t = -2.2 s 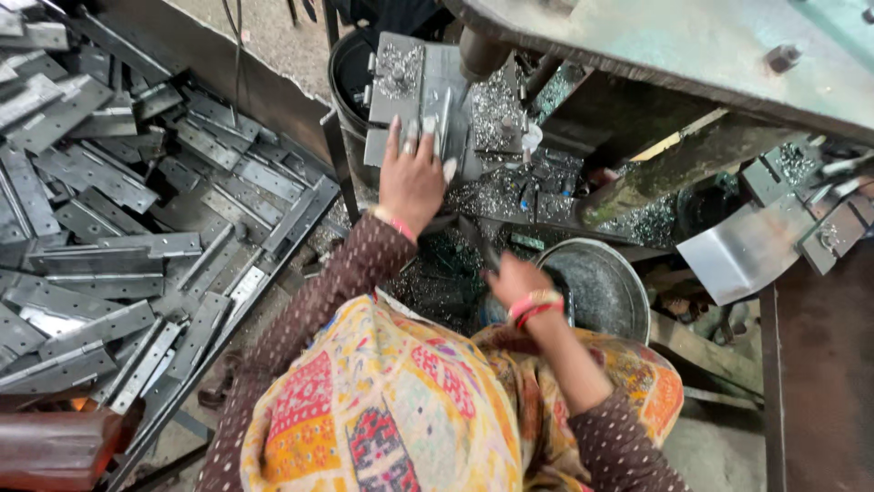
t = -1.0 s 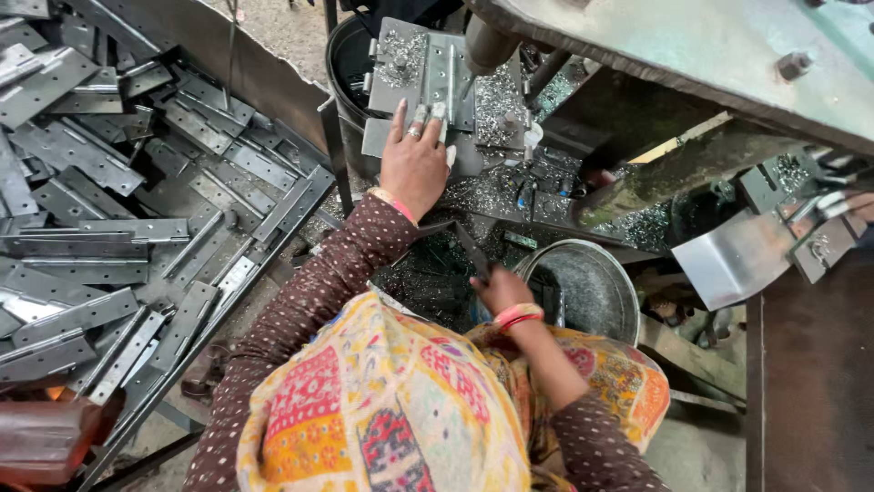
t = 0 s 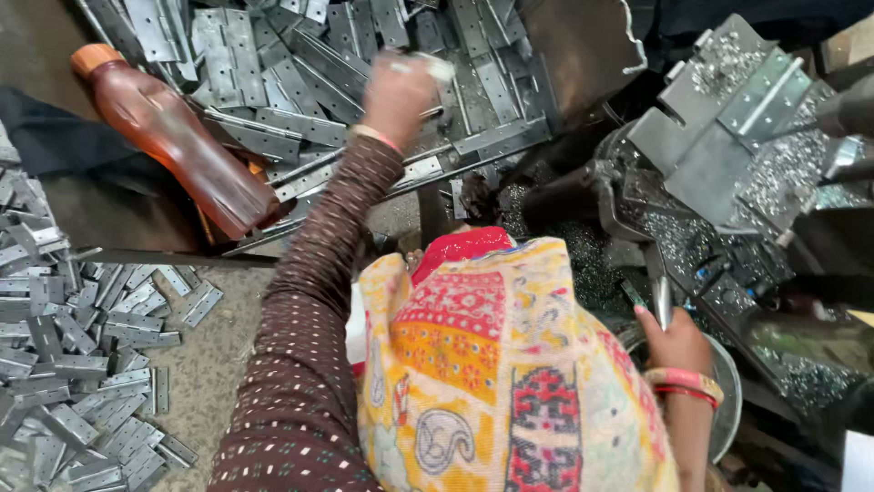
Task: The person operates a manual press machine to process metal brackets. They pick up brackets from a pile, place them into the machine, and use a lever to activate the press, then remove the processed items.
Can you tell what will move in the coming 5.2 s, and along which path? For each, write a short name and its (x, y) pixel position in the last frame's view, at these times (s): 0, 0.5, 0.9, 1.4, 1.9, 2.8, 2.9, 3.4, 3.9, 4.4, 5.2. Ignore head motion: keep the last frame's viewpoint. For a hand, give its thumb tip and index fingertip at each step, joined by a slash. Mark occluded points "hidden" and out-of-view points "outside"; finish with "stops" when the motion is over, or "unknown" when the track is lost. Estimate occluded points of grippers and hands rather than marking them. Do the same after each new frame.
metal press lever handle: (657, 280) (660, 281) (658, 282) (667, 297) (666, 299) (665, 300) (665, 302) (679, 298) (632, 296) (625, 299) (631, 292)
steel hinge bracket: hidden hidden hidden (397, 87) (732, 120) (709, 154) (696, 161) (733, 188) (746, 159) (744, 150) (777, 121)
left hand: (414, 86)/(428, 80) (392, 86)/(401, 87) (393, 86)/(401, 82) (406, 102)/(408, 98) (713, 142)/(731, 140) (667, 198)/(674, 164) (641, 206)/(654, 179) (713, 239)/(697, 202) (704, 215)/(691, 187) (710, 184)/(700, 164) (719, 189)/(697, 174)
right hand: (640, 308)/(661, 328) (643, 307)/(661, 333) (641, 309)/(661, 333) (649, 318)/(670, 337) (648, 322)/(670, 337) (647, 320)/(668, 338) (648, 320)/(669, 338) (662, 313)/(687, 331) (614, 321)/(627, 334) stops

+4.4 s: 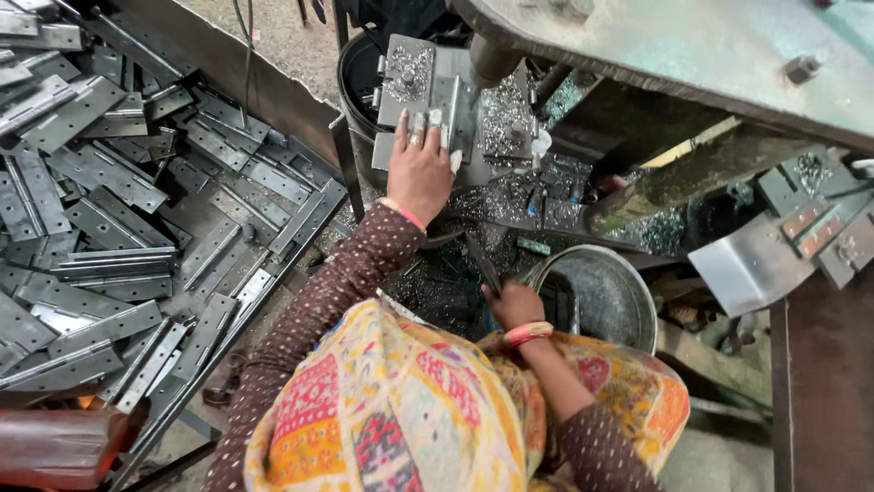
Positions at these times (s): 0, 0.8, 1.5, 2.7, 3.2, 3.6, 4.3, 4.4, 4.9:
metal press lever handle: (482, 262) (482, 255) (484, 254) (497, 248) (485, 260) (493, 248) stops
steel hinge bracket: (452, 116) (454, 86) (451, 74) (432, 132) (453, 131) (453, 125) (453, 102) (454, 97) (456, 92)
left hand: (450, 152)/(436, 142) (458, 151)/(442, 149) (449, 128)/(437, 124) (446, 169)/(413, 142) (460, 171)/(443, 159) (459, 161)/(439, 154) (456, 162)/(442, 155) (457, 152)/(445, 146) (454, 155)/(440, 153)
right hand: (484, 286)/(504, 290) (480, 288)/(499, 288) (486, 281)/(504, 282) (491, 275)/(515, 276) (485, 283)/(504, 286) (493, 277)/(511, 276) stops

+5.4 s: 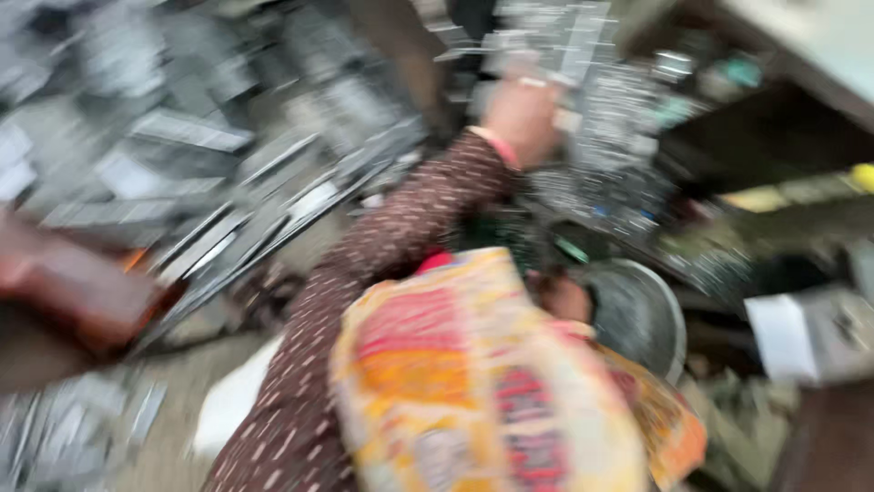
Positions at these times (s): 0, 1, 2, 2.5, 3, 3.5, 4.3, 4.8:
metal press lever handle: (535, 260) (557, 240) (555, 248) (555, 247) (564, 244) (561, 242) (539, 255) (556, 243)
steel hinge bracket: hidden (234, 72) (546, 75) (532, 99) (569, 141) (567, 130) (565, 123) (570, 117)
left hand: (549, 133)/(538, 134) (210, 73)/(214, 61) (538, 114)/(538, 106) (505, 118)/(495, 88) (555, 197)/(552, 157) (565, 175)/(544, 145) (554, 159)/(543, 134) (555, 160)/(547, 139)
right hand: (529, 268)/(547, 276) (547, 266)/(570, 281) (546, 272)/(568, 279) (546, 272)/(566, 279) (549, 264)/(576, 275) (549, 263)/(574, 272) (534, 276)/(553, 291) (546, 267)/(567, 276)

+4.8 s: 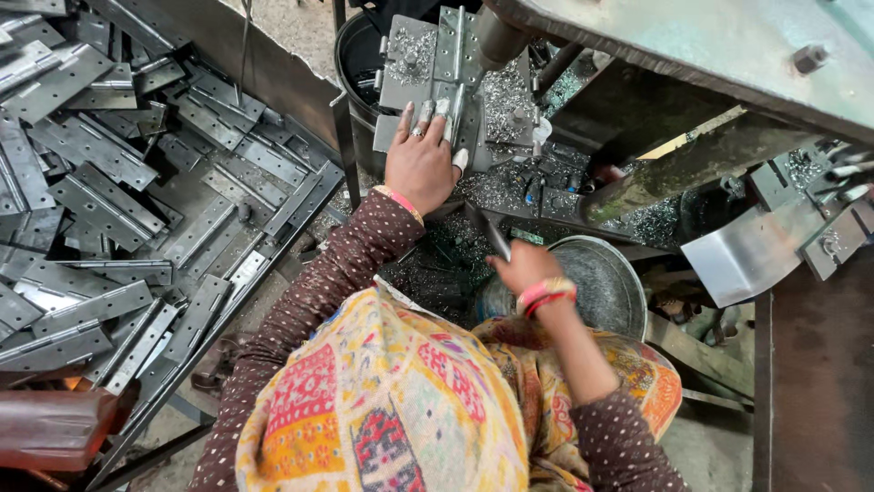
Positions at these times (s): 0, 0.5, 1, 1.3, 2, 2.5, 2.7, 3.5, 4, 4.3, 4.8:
metal press lever handle: (493, 236) (489, 240) (477, 254) (492, 238) (489, 242) (497, 244) (499, 246) (496, 240) (487, 246) stops
steel hinge bracket: (455, 122) (455, 123) (447, 99) (458, 87) (458, 61) (459, 83) (462, 155) (420, 121) (457, 118) stops
left hand: (455, 165)/(442, 147) (453, 160)/(435, 148) (457, 143)/(441, 134) (456, 140)/(444, 138) (446, 115)/(434, 121) (461, 142)/(441, 141) (461, 200)/(460, 179) (443, 155)/(404, 132) (468, 152)/(442, 135) (458, 166)/(440, 147) (459, 168)/(441, 161)
right hand: (490, 262)/(514, 265) (488, 266)/(511, 268) (475, 280)/(496, 281) (488, 266)/(514, 267) (488, 269)/(509, 271) (492, 264)/(515, 268) (490, 260)/(514, 262) (489, 264)/(515, 265) (487, 269)/(507, 273) (478, 270)/(501, 276) (478, 274)/(497, 275)

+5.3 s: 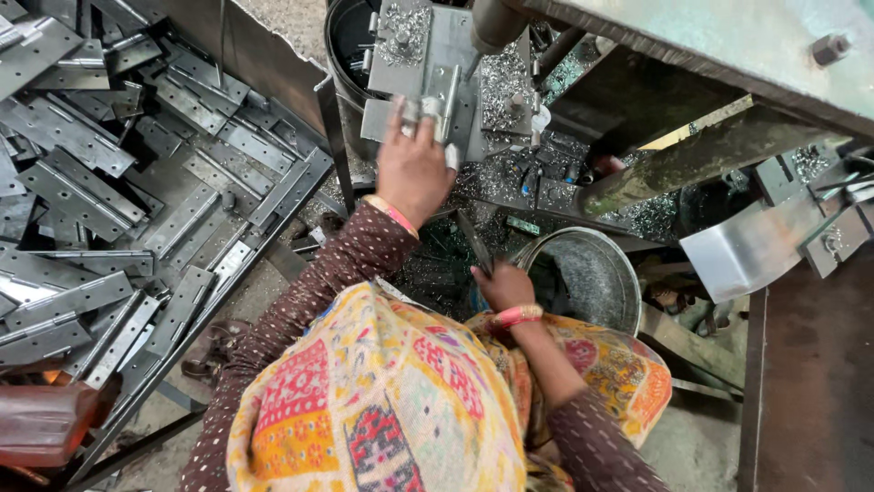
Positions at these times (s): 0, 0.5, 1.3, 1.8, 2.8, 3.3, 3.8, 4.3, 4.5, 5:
metal press lever handle: (475, 245) (488, 228) (472, 243) (482, 233) (489, 221) (490, 232) stops
steel hinge bracket: (449, 105) (448, 87) (451, 60) (447, 42) (450, 35) stops
steel hinge bracket: hidden hidden hidden hidden (51, 178) (250, 124) (416, 120) (398, 127) (416, 111) (438, 133)
left hand: (452, 153)/(433, 137) (455, 127)/(433, 121) (448, 119)/(435, 122) (445, 110)/(425, 114) (64, 192)/(17, 182) (250, 133)/(214, 93) (443, 161)/(438, 139) (415, 171)/(412, 137) (396, 135)/(400, 108) (451, 186)/(414, 150)
right hand: (471, 266)/(491, 269) (483, 257)/(508, 258) (472, 264)/(492, 263) (478, 256)/(503, 260) (486, 250)/(515, 253) (487, 256)/(515, 259) stops

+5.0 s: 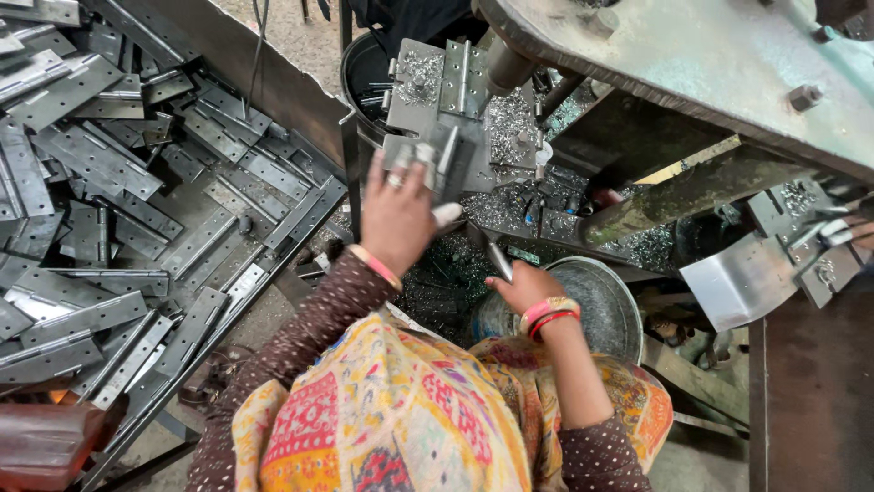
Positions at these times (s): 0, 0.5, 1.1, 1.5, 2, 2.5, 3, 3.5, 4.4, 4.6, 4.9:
metal press lever handle: (494, 254) (480, 264) (483, 259) (474, 263) (474, 267) (479, 260) (487, 249) (480, 258) (496, 250) stops
steel hinge bracket: (447, 159) (456, 137) (452, 114) (449, 121) (449, 119) (454, 100) (449, 82) (451, 77) (435, 133) (429, 130) (456, 138)
left hand: (459, 209)/(423, 174) (464, 174)/(441, 158) (465, 153)/(437, 143) (454, 171)/(435, 161) (454, 172)/(436, 165) (462, 154)/(440, 154) (448, 139)/(435, 139) (448, 133)/(436, 135) (469, 166)/(459, 155) (453, 164)/(412, 133) (469, 174)/(447, 154)
right hand: (488, 278)/(514, 281) (483, 288)/(504, 291) (483, 284)/(506, 288) (475, 289)/(497, 297) (473, 291)/(491, 290) (478, 284)/(501, 287) (483, 276)/(508, 277) (477, 286)/(499, 290) (488, 270)/(516, 274) stops

